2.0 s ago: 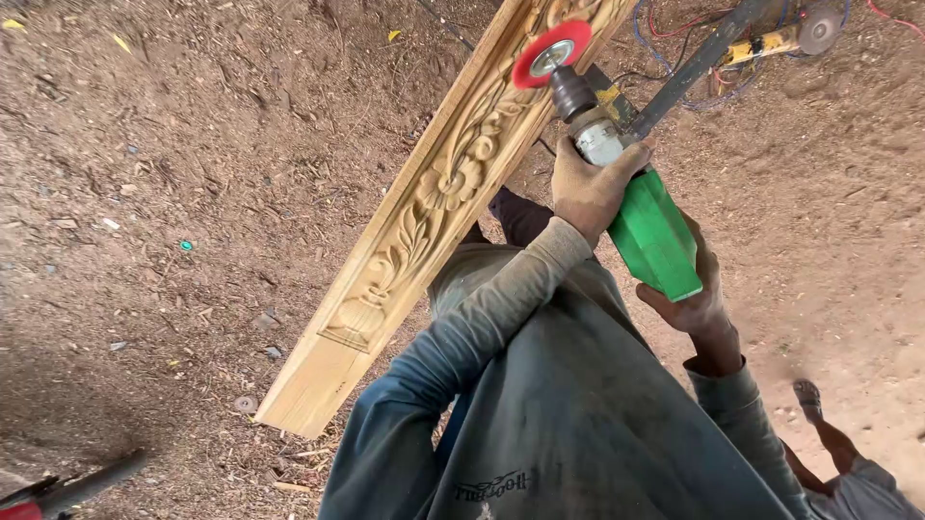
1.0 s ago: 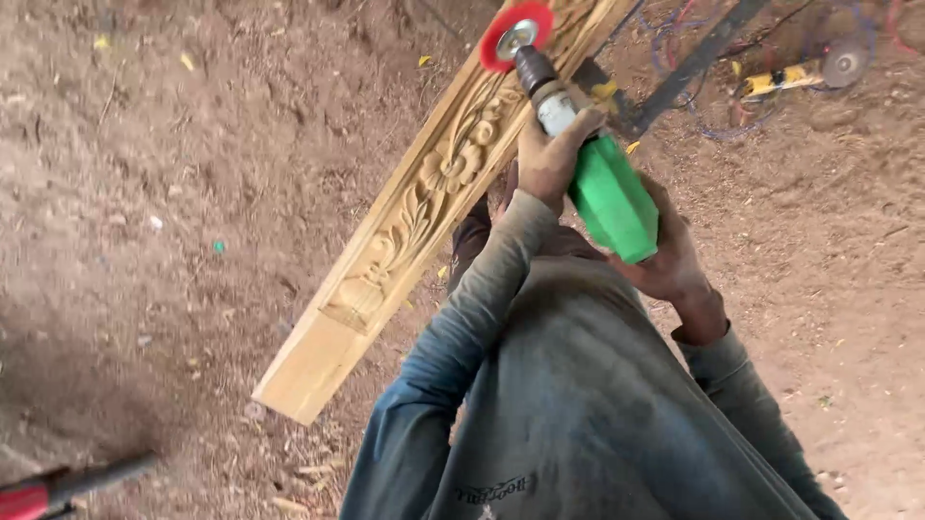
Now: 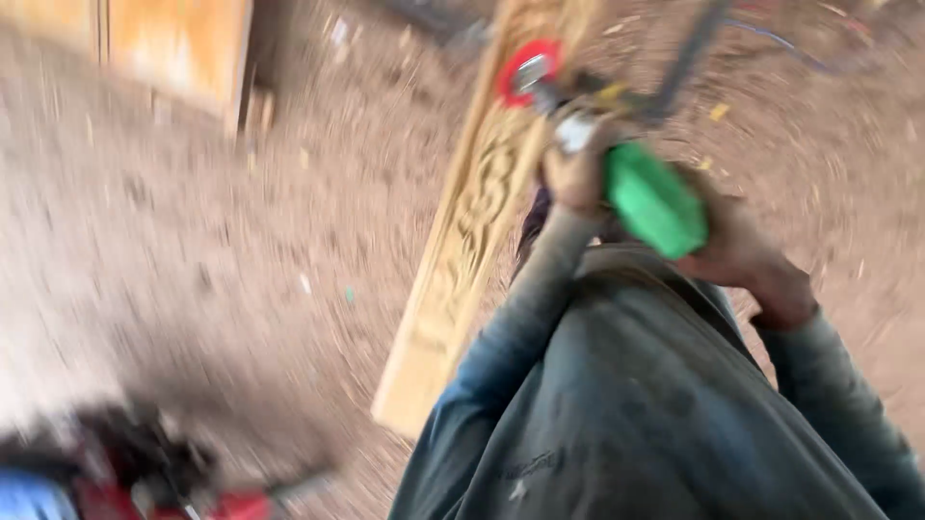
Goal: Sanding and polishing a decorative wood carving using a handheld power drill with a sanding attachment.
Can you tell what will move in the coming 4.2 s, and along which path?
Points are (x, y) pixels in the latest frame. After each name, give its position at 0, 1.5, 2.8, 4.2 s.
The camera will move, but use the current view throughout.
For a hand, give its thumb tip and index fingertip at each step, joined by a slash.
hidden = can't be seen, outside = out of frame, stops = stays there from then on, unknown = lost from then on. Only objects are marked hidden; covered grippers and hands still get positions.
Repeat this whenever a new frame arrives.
green power drill with red sanding wheel: (607, 156) (483, 275) (565, 196) (556, 155)
left hand: (604, 123)/(598, 120) (466, 257)/(476, 248) (577, 143)/(595, 129) (552, 126)/(570, 114)
right hand: (655, 245)/(668, 166) (565, 342)/(541, 268) (616, 322)/(595, 280) (607, 261)/(589, 176)

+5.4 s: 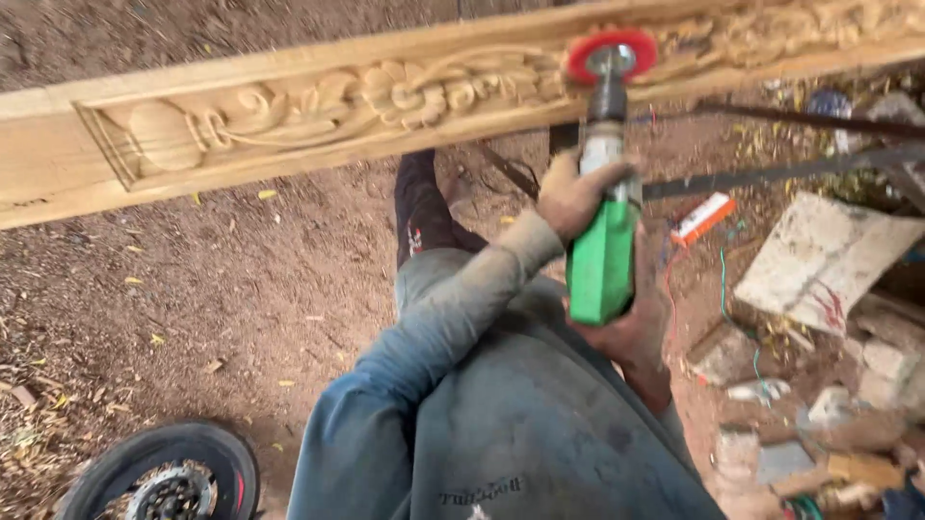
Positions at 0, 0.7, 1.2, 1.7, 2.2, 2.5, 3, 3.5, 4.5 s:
green power drill with red sanding wheel: (604, 185) (604, 167) (611, 178) (638, 178) (644, 193) (648, 197) (583, 146) (624, 141) (630, 175)
left hand: (630, 165)/(621, 167) (627, 135)/(613, 139) (628, 155)/(620, 151) (665, 154)/(645, 154) (673, 169)/(648, 169) (670, 171)/(658, 174) (591, 118)/(591, 117) (639, 112)/(633, 115) (650, 153)/(622, 149)
right hand: (566, 298)/(647, 222) (579, 281)/(652, 205) (592, 298)/(662, 218) (597, 300)/(683, 224) (609, 309)/(686, 237) (622, 326)/(693, 233) (559, 286)/(635, 188) (595, 281)/(667, 179) (604, 295)/(682, 210)

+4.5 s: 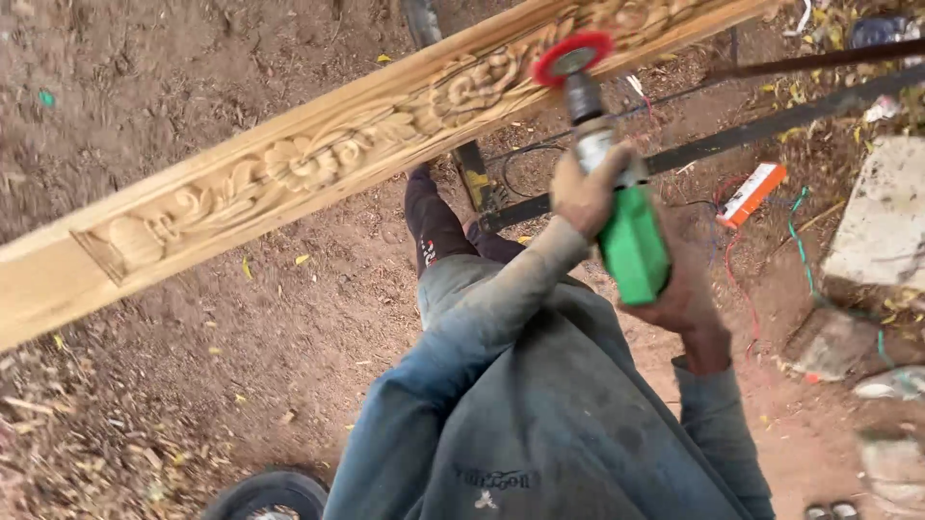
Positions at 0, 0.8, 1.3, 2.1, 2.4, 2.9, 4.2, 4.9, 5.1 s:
green power drill with red sanding wheel: (610, 173) (672, 169) (660, 181) (644, 149) (653, 153) (673, 131) (655, 143) (644, 144) (631, 141)
left hand: (625, 148)/(604, 151) (697, 135)/(654, 150) (694, 149)/(645, 164) (668, 117)/(626, 122) (669, 126)/(646, 120) (684, 105)/(668, 102) (664, 115)/(652, 117) (650, 111)/(642, 114) (637, 108)/(637, 110)
right hand: (617, 295)/(664, 191) (680, 283)/(724, 193) (675, 299)/(712, 200) (686, 262)/(703, 163) (686, 270)/(706, 168) (683, 248)/(733, 161) (703, 252)/(719, 155) (720, 253)/(706, 146) (700, 252)/(692, 147)

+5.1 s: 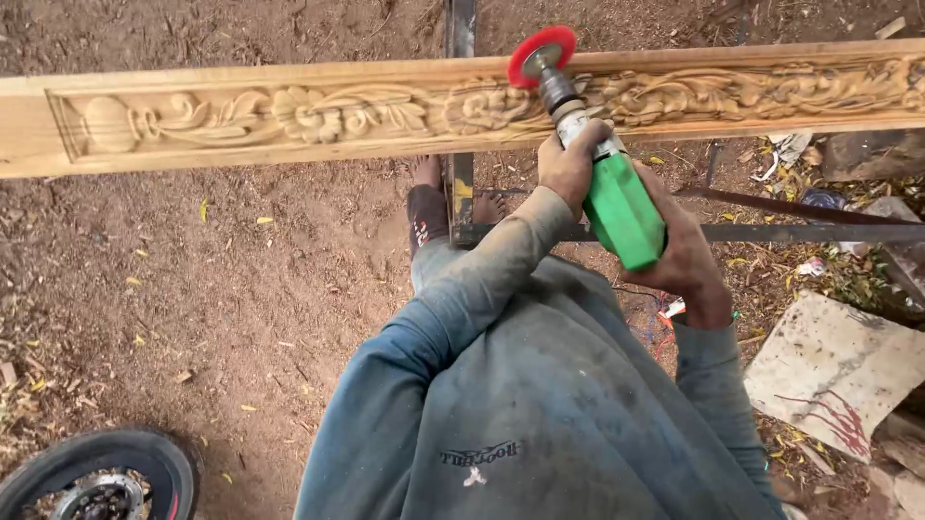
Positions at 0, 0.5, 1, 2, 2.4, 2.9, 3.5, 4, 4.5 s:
green power drill with red sanding wheel: (593, 150) (596, 156) (618, 164) (596, 180) (654, 163) (641, 220) (599, 236) (527, 200) (583, 185)
left hand: (604, 125)/(603, 133) (603, 128)/(599, 138) (619, 138)/(611, 147) (605, 155)/(605, 159) (675, 143)/(661, 149) (678, 214)/(641, 210) (627, 233)/(599, 213) (539, 183)/(536, 181) (599, 167)/(576, 169)
right hand: (623, 265)/(641, 164) (631, 267)/(644, 163) (644, 276)/(660, 173) (606, 300)/(641, 196) (624, 276)/(689, 193) (658, 277)/(630, 261) (600, 296)/(596, 262) (536, 255)/(537, 218) (593, 234)/(578, 207)

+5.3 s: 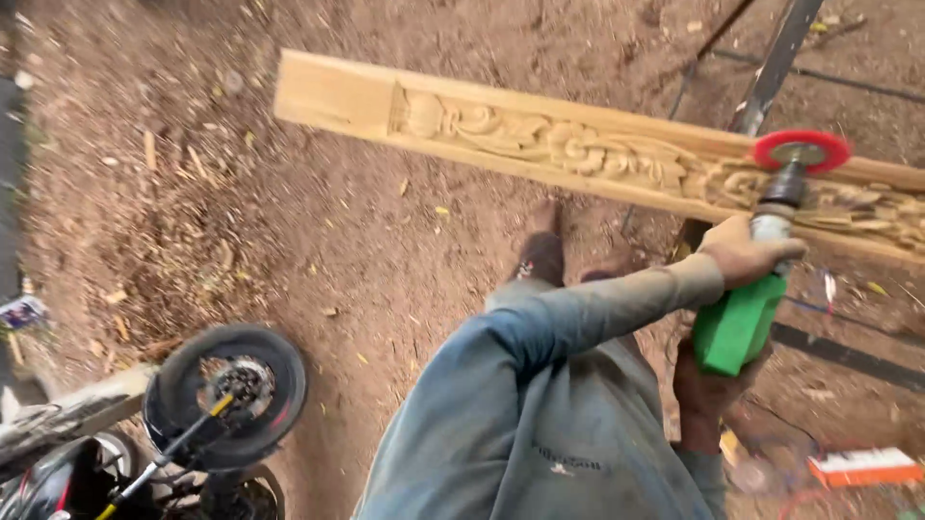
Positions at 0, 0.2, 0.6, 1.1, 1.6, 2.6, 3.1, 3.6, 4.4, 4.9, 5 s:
green power drill with red sanding wheel: (763, 253) (772, 253) (676, 249) (534, 223) (583, 233) (660, 264) (682, 251) (706, 245) (686, 214) stops
left hand: (797, 244)/(762, 249) (813, 246)/(765, 247) (707, 248)/(683, 242) (539, 208)/(547, 210) (593, 217)/(594, 216) (675, 241)/(674, 243) (700, 231)/(698, 233) (712, 219)/(707, 223) (679, 185)/(688, 189) (675, 186)/(687, 192) (672, 188)/(682, 190)
right hand: (683, 331)/(746, 316) (692, 326)/(764, 323) (616, 323)/(674, 306) (542, 308)/(562, 269) (574, 336)/(611, 281) (642, 367)/(692, 312) (636, 348)/(713, 305) (702, 333)/(735, 285) (714, 302)/(726, 229) (719, 303)/(728, 228) (718, 309)/(730, 229)

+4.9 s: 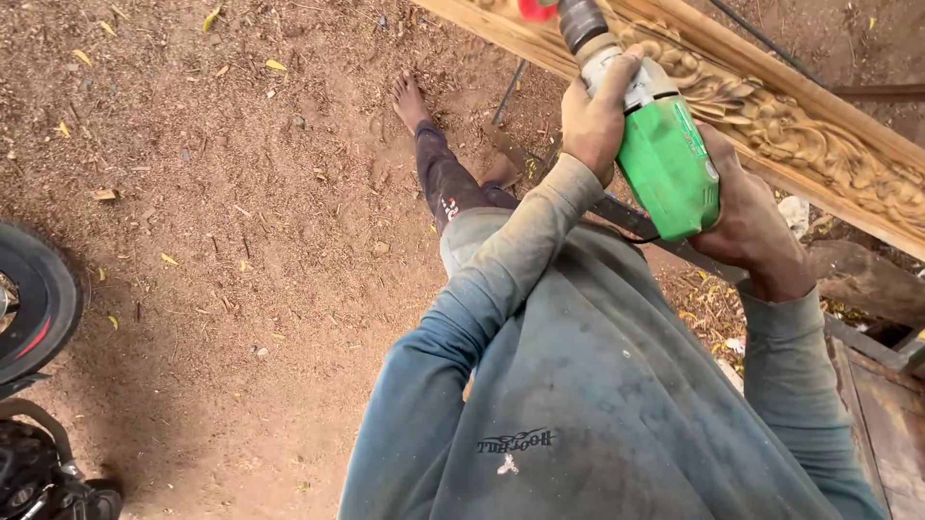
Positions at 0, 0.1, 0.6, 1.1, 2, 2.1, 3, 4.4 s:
green power drill with red sanding wheel: (639, 95) (639, 99) (607, 111) (637, 108) (594, 101) (610, 104) (463, 108) (658, 167)
left hand: (634, 58)/(639, 67) (629, 61)/(634, 63) (609, 68)/(614, 76) (635, 73)/(629, 67) (580, 66)/(595, 71) (606, 71)/(611, 82) (464, 69)/(470, 61) (646, 120)/(650, 129)
right hand: (663, 217)/(696, 125) (661, 224)/(698, 126) (625, 227)/(669, 141) (645, 200)/(664, 125) (627, 228)/(653, 141) (624, 232)/(660, 150) (491, 247)/(529, 157) (647, 283)/(699, 217)

